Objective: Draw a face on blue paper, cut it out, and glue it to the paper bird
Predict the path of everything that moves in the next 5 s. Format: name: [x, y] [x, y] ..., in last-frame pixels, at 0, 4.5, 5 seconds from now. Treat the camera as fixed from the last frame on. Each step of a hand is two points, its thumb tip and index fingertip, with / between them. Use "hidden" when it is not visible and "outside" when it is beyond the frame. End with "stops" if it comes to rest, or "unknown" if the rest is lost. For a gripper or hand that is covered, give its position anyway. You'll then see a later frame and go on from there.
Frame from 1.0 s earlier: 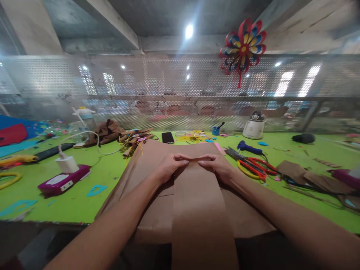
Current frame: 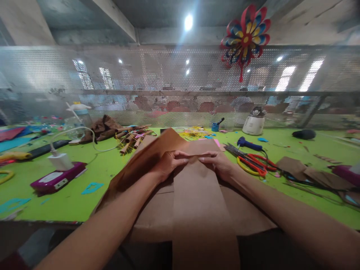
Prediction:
long brown paper strip: [201, 210] [203, 212] [210, 218]

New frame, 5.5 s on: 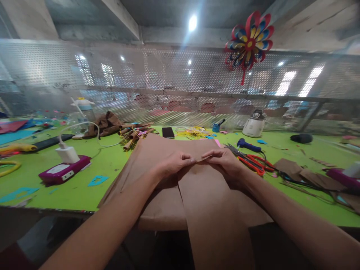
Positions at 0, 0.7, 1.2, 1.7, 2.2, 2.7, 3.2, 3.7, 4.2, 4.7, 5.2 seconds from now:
long brown paper strip: [213, 211] [215, 212] [219, 211] [220, 210] [220, 213] [225, 222] [224, 216] [222, 216] [215, 207] [206, 207] [203, 210]
right hand: [207, 162]/[203, 159] [202, 159]/[205, 162] [199, 160]/[202, 163] [201, 157]/[204, 162] [201, 158]/[204, 162] [202, 166]/[198, 161] [202, 157]/[201, 162] [203, 157]/[202, 159] [208, 155]/[210, 154] [203, 158]/[202, 159] [203, 157]/[201, 162]

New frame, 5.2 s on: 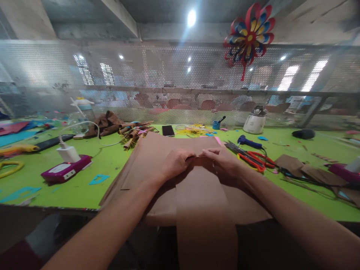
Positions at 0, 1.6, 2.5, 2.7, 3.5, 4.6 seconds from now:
long brown paper strip: [204, 207] [209, 211] [212, 212] [210, 212] [210, 211] [218, 212]

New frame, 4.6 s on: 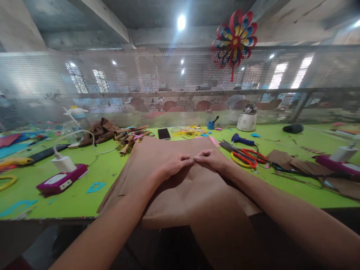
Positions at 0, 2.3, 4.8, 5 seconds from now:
long brown paper strip: [214, 210] [224, 207] [204, 214] [199, 214]
left hand: [197, 162]/[189, 168] [193, 160]/[188, 169] [189, 160]/[179, 166] [187, 160]/[182, 163]
right hand: [194, 159]/[198, 161] [201, 152]/[205, 155] [197, 161]/[201, 162] [198, 159]/[201, 161]

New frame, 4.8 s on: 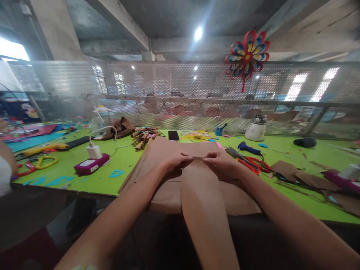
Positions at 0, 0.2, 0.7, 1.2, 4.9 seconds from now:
left hand: [195, 159]/[186, 164] [194, 159]/[189, 162] [195, 160]/[192, 162] [196, 161]/[193, 162] unknown

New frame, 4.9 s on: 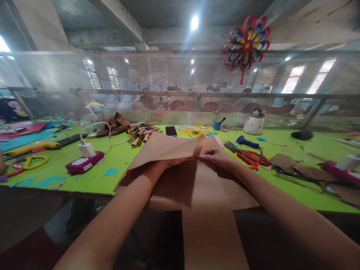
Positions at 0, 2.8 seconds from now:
long brown paper strip: [208, 207] [218, 204]

